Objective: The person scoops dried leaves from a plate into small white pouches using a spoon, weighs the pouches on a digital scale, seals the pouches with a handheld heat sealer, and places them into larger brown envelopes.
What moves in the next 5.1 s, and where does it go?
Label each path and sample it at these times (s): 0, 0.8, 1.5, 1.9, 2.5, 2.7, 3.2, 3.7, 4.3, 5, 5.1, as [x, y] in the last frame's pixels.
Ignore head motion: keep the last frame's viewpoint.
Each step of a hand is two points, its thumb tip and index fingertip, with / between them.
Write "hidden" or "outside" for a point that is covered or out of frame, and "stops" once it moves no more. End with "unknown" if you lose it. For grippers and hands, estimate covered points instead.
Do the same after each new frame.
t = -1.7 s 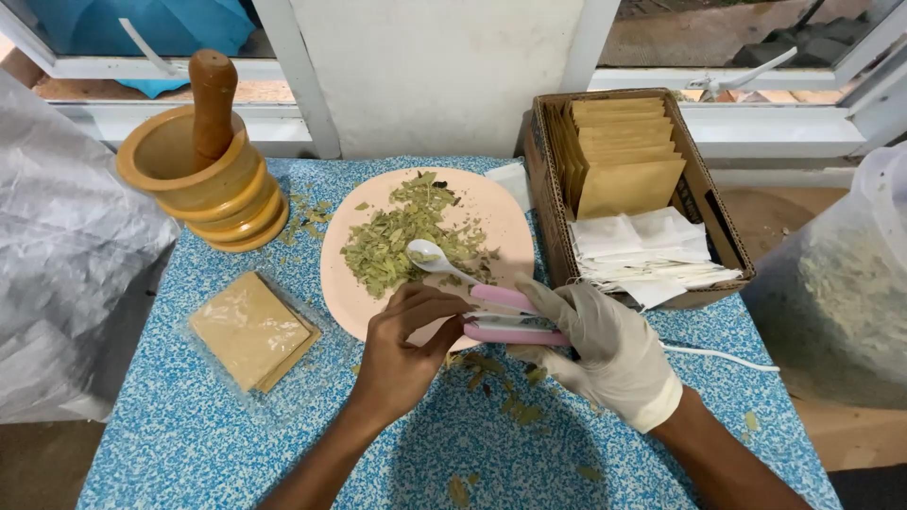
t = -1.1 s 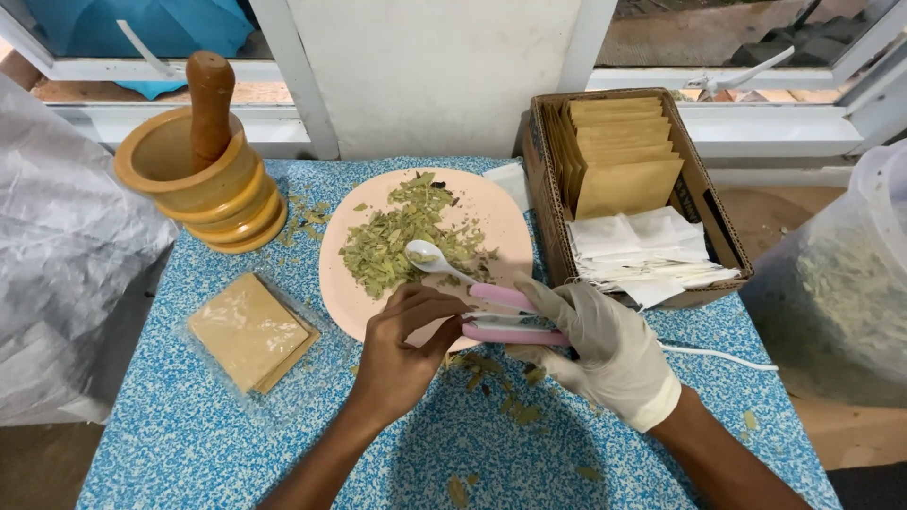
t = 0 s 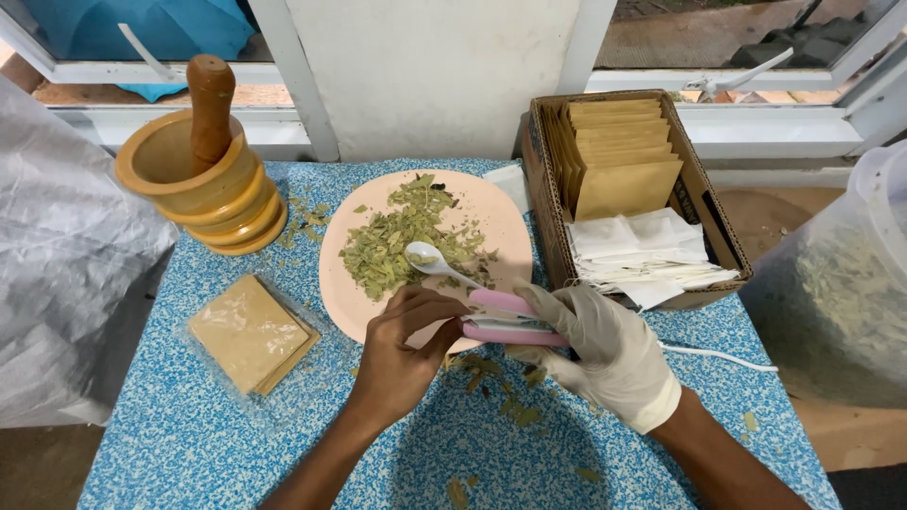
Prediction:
small white pouch: [496, 320] [495, 322] [496, 324] [495, 339] stops
right hand: [517, 357]/[524, 282] [519, 352]/[522, 286] [532, 345]/[532, 282] [547, 352]/[537, 288] [541, 345]/[533, 291] [545, 353]/[535, 291] [544, 352]/[534, 295] [540, 355]/[529, 290] [529, 349]/[528, 289] [538, 352]/[533, 292] [531, 351]/[534, 292]

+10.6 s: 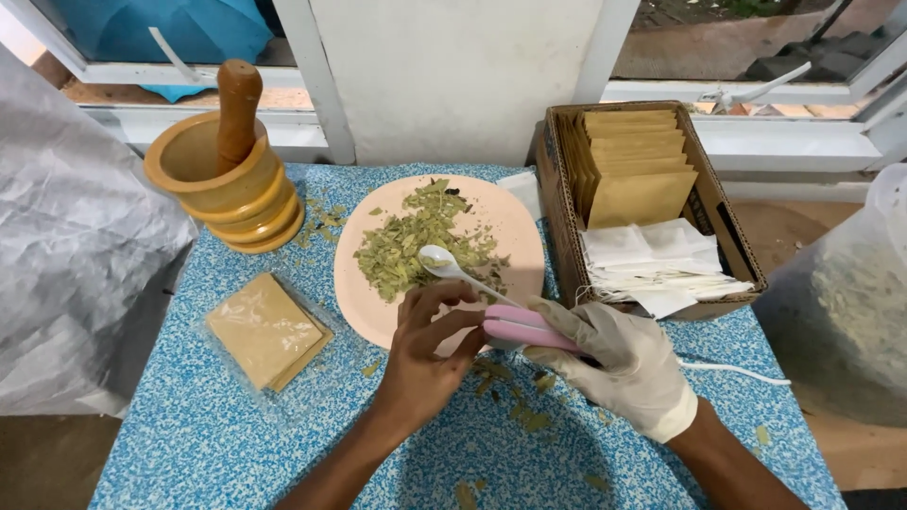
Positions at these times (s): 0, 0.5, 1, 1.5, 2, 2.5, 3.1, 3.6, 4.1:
pink handheld heat sealer: [556, 333] [554, 333] [552, 331] [552, 332] [551, 334] [724, 413] stops
small white pouch: [505, 344] [505, 343] [504, 344] [502, 344] [502, 347] [502, 327] [501, 328] [486, 304] [491, 314]
left hand: [489, 332]/[489, 317] [489, 334]/[490, 316] [489, 337]/[489, 317] [488, 336]/[488, 317] [490, 335]/[491, 321] [482, 327]/[481, 314] [481, 331]/[482, 313] [464, 307]/[464, 303] [499, 356]/[494, 332]
right hand: [537, 363]/[550, 306] [535, 361]/[544, 297] [535, 359]/[538, 298] [534, 358]/[537, 299] [536, 354]/[539, 294] [677, 431]/[690, 347] [673, 411]/[727, 345] [473, 325]/[480, 286] [493, 323]/[487, 318]

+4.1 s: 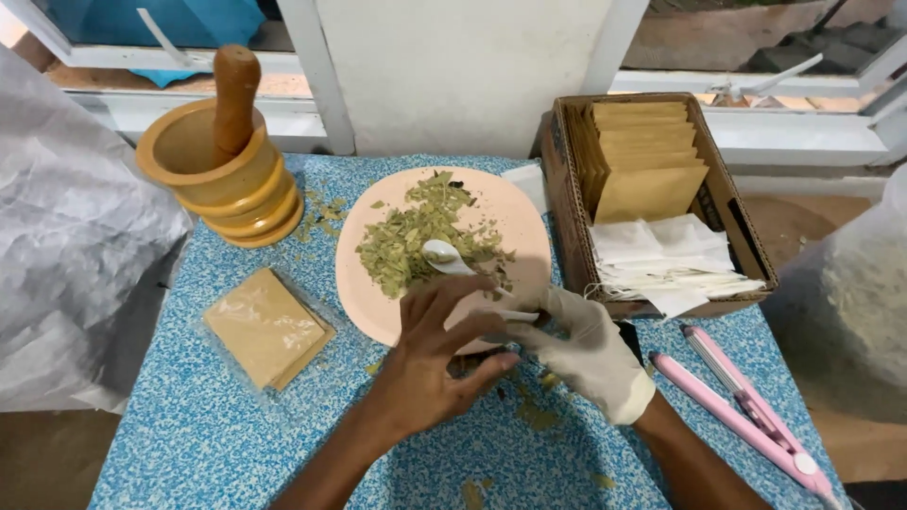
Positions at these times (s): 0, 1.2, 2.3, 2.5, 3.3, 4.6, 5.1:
small white pouch: [502, 316] [406, 293] [325, 264] [322, 262] [413, 286] [492, 325] [498, 327]
brown paper envelope: hidden hidden hidden hidden [464, 336] [500, 380] [499, 385]
left hand: [512, 360]/[506, 335] [420, 299]/[415, 287] [335, 262]/[332, 262] [328, 261]/[326, 261] [427, 295]/[416, 288] [499, 351]/[488, 341] [498, 355]/[497, 341]
right hand: [503, 325]/[496, 318] [468, 358]/[455, 349] [333, 334]/[340, 347] [338, 333]/[348, 353] [538, 328]/[522, 317] [537, 344]/[524, 332] [533, 351]/[526, 338]

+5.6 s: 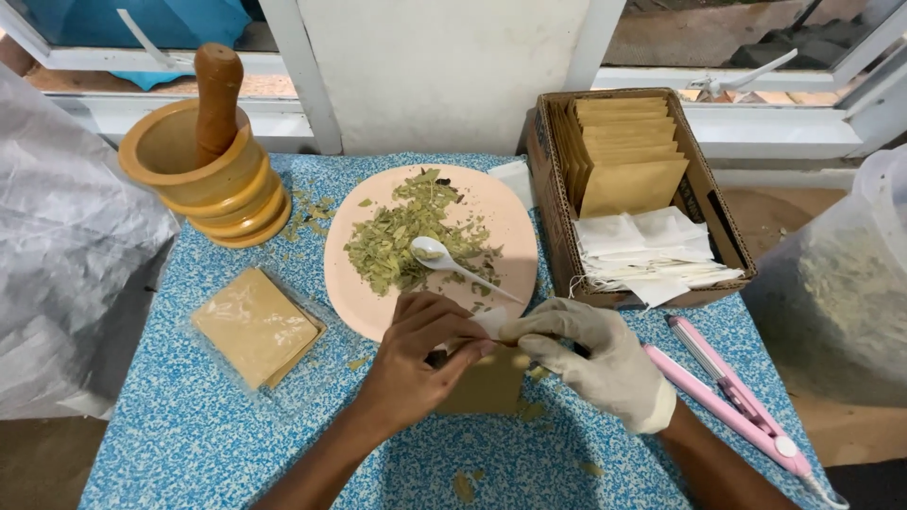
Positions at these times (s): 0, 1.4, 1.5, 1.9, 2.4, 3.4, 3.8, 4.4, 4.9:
small white pouch: [485, 324] [429, 299] [441, 307] [446, 332] [450, 342] [408, 319] [409, 316] [400, 315] [403, 303]
brown paper envelope: [482, 377] [501, 256] [495, 272] [481, 303] [462, 295] [496, 281] [493, 279] [488, 278] [497, 287]
left hand: [490, 352]/[482, 341] [444, 298]/[439, 307] [462, 309]/[451, 313] [489, 331]/[467, 315] [479, 331]/[465, 331] [439, 292]/[437, 299] [437, 292]/[437, 299] [429, 287]/[430, 291] [433, 285]/[430, 292]
right hand: [522, 343]/[506, 333] [562, 285]/[556, 263] [525, 296]/[510, 292] [506, 330]/[499, 316] [490, 314]/[490, 300] [546, 283]/[555, 267] [533, 294]/[543, 280] [528, 296]/[540, 270] [547, 287]/[553, 271]

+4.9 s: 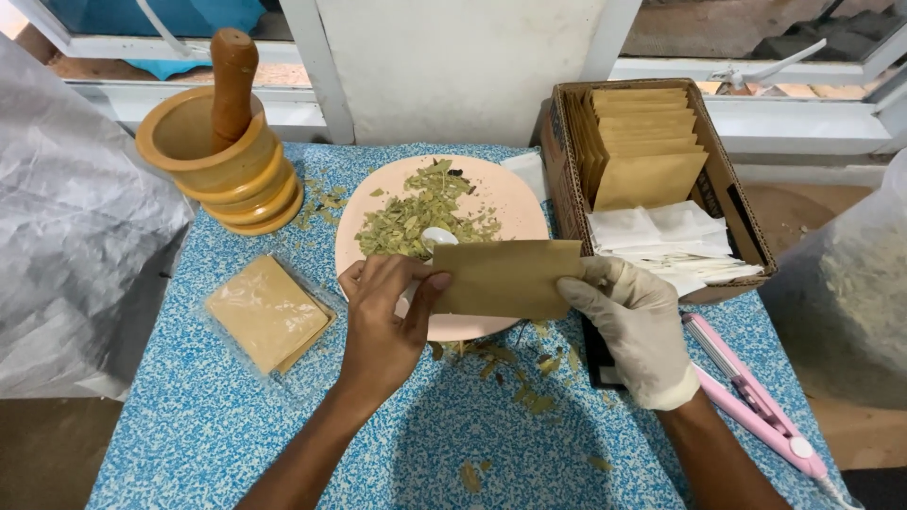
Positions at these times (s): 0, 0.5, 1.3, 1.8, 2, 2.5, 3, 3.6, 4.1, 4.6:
small white pouch: [412, 293] [432, 256] [442, 263] [430, 256] [423, 268] [432, 268] [437, 275] [432, 266] [439, 258] [441, 260]
brown paper envelope: [507, 279] [498, 287] [499, 298] [500, 283] [513, 269] [519, 274] [525, 268] [518, 282] [511, 290] [510, 289]
right hand: [558, 281]/[565, 265] [550, 295]/[557, 272] [547, 307]/[551, 274] [556, 313]/[545, 281] [567, 304]/[543, 280] [554, 291]/[559, 270] [561, 280]/[567, 255] [544, 298]/[550, 265] [550, 305]/[552, 277] [551, 307]/[546, 277]

